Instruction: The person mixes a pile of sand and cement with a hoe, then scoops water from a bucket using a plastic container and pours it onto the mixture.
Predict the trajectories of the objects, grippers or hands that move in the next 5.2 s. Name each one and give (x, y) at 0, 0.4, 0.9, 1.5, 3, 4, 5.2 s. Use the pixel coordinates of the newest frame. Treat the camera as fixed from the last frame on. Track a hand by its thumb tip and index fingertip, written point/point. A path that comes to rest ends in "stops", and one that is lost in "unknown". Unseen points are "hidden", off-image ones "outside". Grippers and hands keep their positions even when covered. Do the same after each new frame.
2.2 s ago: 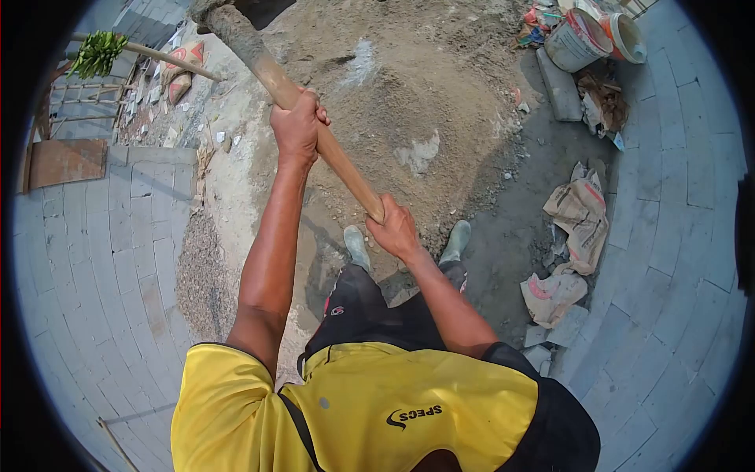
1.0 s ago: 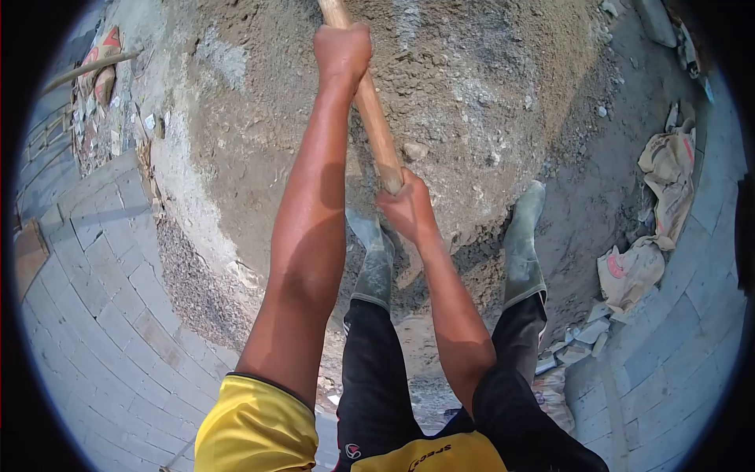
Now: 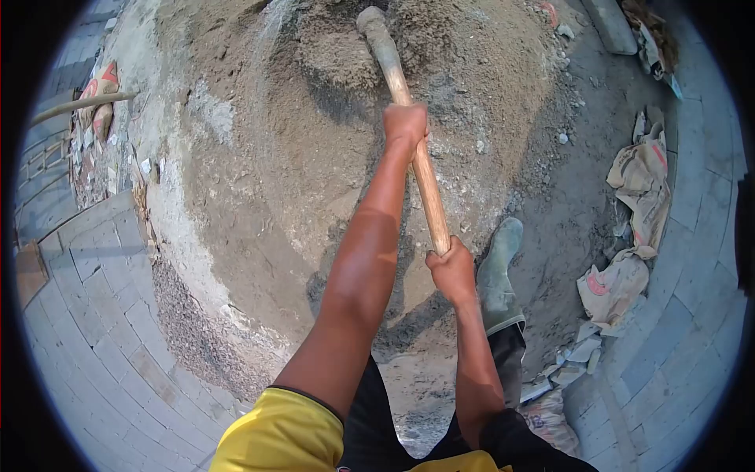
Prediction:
wooden-handled hoe: (405, 112) (378, 241) (480, 98) (369, 174) (413, 272) (515, 190) (360, 208)
left hand: (417, 103)/(415, 111) (407, 261)/(401, 259) (479, 69)/(474, 74) (415, 170)/(411, 172) (435, 286)/(431, 288) (515, 224)/(501, 206) (374, 198)/(369, 202)
right hand: (428, 251)/(437, 245) (417, 361)/(426, 351) (493, 211)/(498, 206) (413, 315)/(425, 302) (427, 394)/(435, 386) (428, 317)/(438, 311) (368, 325)/(371, 321)

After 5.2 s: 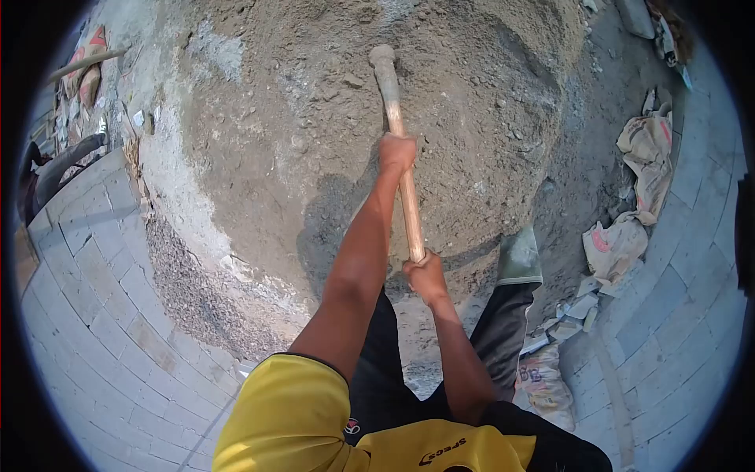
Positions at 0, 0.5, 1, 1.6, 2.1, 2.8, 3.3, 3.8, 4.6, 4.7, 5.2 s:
wooden-handled hoe: (398, 136) (390, 199) (456, 203) outside (563, 110) (523, 157) (511, 65) (378, 157) (451, 242) (448, 264) (489, 182)
left hand: (411, 126)/(403, 132) (423, 204)/(416, 201) (464, 216)/(458, 219) outside (583, 138)/(572, 136) (525, 170)/(523, 174) (526, 96)/(515, 92) (385, 179)/(372, 173) (463, 254)/(459, 259) (461, 274)/(458, 278) (501, 191)/(495, 197)
right hand: (403, 258)/(405, 255) (430, 310)/(438, 301) (458, 337)/(462, 333) (526, 74)/(519, 66) (583, 223)/(588, 215) (528, 274)/(529, 266) (460, 205)/(469, 202) (349, 284)/(353, 280) (450, 347)/(455, 341) (445, 361)/(451, 355) (482, 293)/(487, 289)

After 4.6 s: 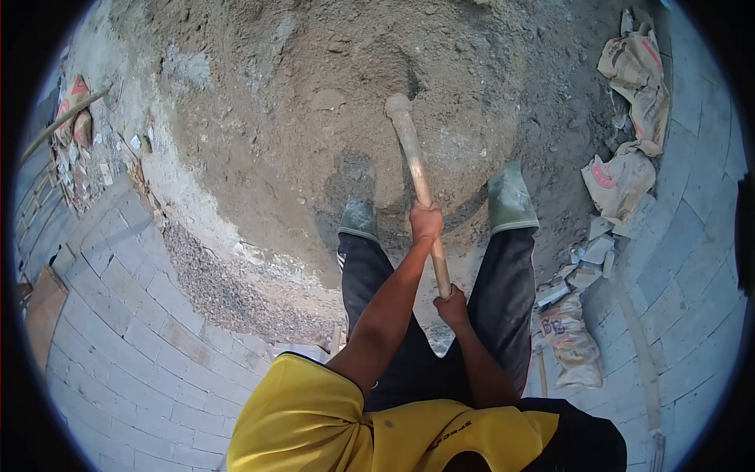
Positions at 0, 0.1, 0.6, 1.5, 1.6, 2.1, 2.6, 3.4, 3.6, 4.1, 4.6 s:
wooden-handled hoe: (421, 189) (421, 211) (441, 122) (350, 172) (325, 121) (586, 217) (605, 278) (615, 299) (631, 306) (677, 318) hidden
left hand: (434, 199)/(432, 204) (433, 219)/(432, 223) (455, 128)/(452, 136) (401, 196)/(399, 199) (406, 151)/(404, 154) (388, 315)/(357, 275) (449, 360)/(424, 347) (474, 362)/(467, 356) (495, 361)/(487, 352) (573, 369)/(568, 368) (706, 221)/(689, 211)
right hand: (437, 295)/(442, 289) (434, 311)/(441, 304) (458, 235)/(464, 231) (427, 281)/(434, 273) (441, 263)/(450, 252) (583, 312)/(587, 301) (599, 298)/(600, 296) (609, 304)/(611, 296) (644, 295)/(645, 288) (680, 286)/(680, 279) (712, 249)/(711, 239)

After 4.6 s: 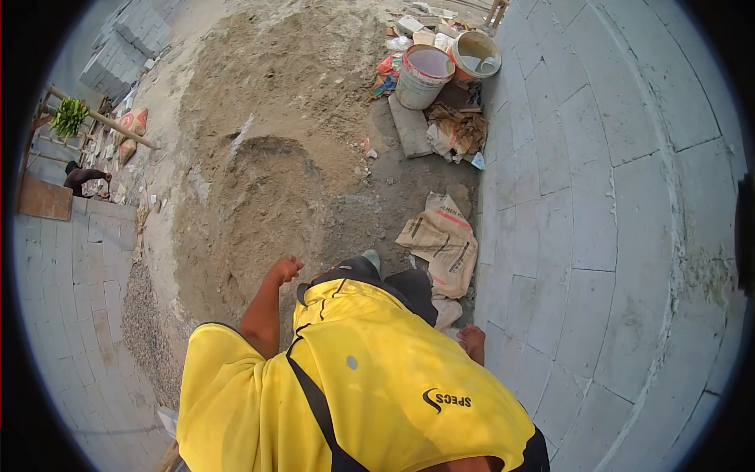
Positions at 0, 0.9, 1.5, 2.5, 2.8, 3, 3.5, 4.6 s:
clear plastic container: (488, 65) (488, 65) (488, 65) (482, 65) (457, 49) (428, 63) (435, 61) (400, 56)
left hand: (301, 260)/(299, 261) (345, 226)/(346, 230) (346, 137)/(343, 144) (444, 161)/(418, 166) (424, 162)/(404, 169) (416, 165)/(402, 174) (407, 173)/(401, 186) (407, 170)/(399, 182)
right hand: (462, 328)/(464, 323) (512, 150)/(512, 148) (497, 161)/(495, 162) (489, 64)/(480, 58) (455, 56)/(457, 43) (433, 69)/(433, 55) (434, 68)/(438, 66) (396, 68)/(399, 52)

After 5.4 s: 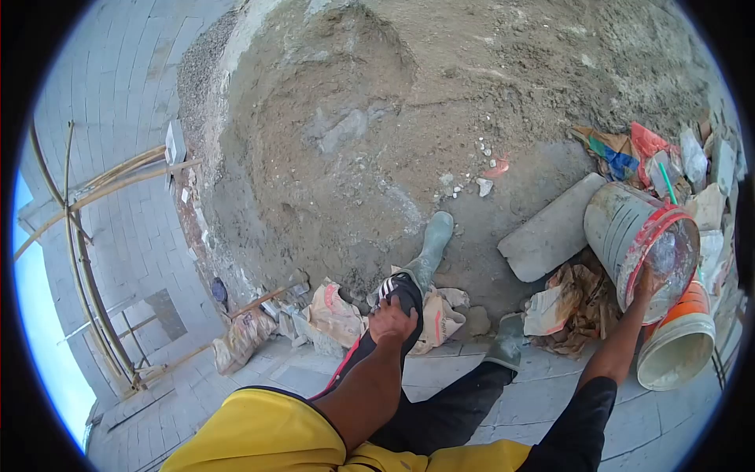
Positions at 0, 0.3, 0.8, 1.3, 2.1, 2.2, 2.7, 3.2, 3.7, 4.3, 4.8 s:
clear plastic container: (663, 256) (683, 278) (353, 162) (675, 279) (671, 275) (678, 287) (402, 146) (445, 159) (665, 257) (683, 282) (419, 149)
right hand: (654, 255)/(667, 260) (669, 268)/(701, 270) (385, 172)/(382, 142) (648, 270)/(685, 277) (658, 264)/(680, 273) (662, 278)/(686, 292) (422, 168)/(446, 133) (460, 185)/(498, 147) (646, 262)/(662, 255) (669, 268)/(693, 288) (466, 175)/(464, 132)

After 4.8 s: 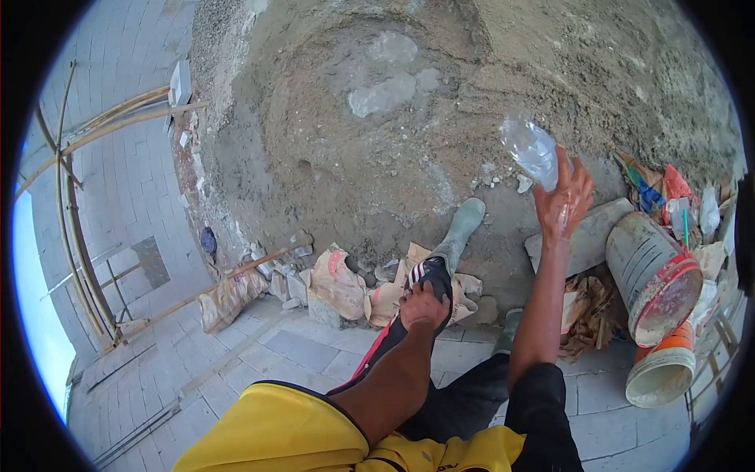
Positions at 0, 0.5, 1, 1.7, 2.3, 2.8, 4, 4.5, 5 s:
clear plastic container: (534, 156) (632, 195) (658, 283) (680, 329) (394, 151) (680, 336) (645, 221) (402, 115) (680, 332)
right hand: (550, 186)/(565, 147) (614, 215)/(653, 205) (648, 290)/(662, 288) (676, 318)/(693, 325) (397, 174)/(410, 133) (670, 329)/(685, 347) (634, 228)/(667, 215) (399, 139)/(426, 94) (670, 316)/(685, 338)

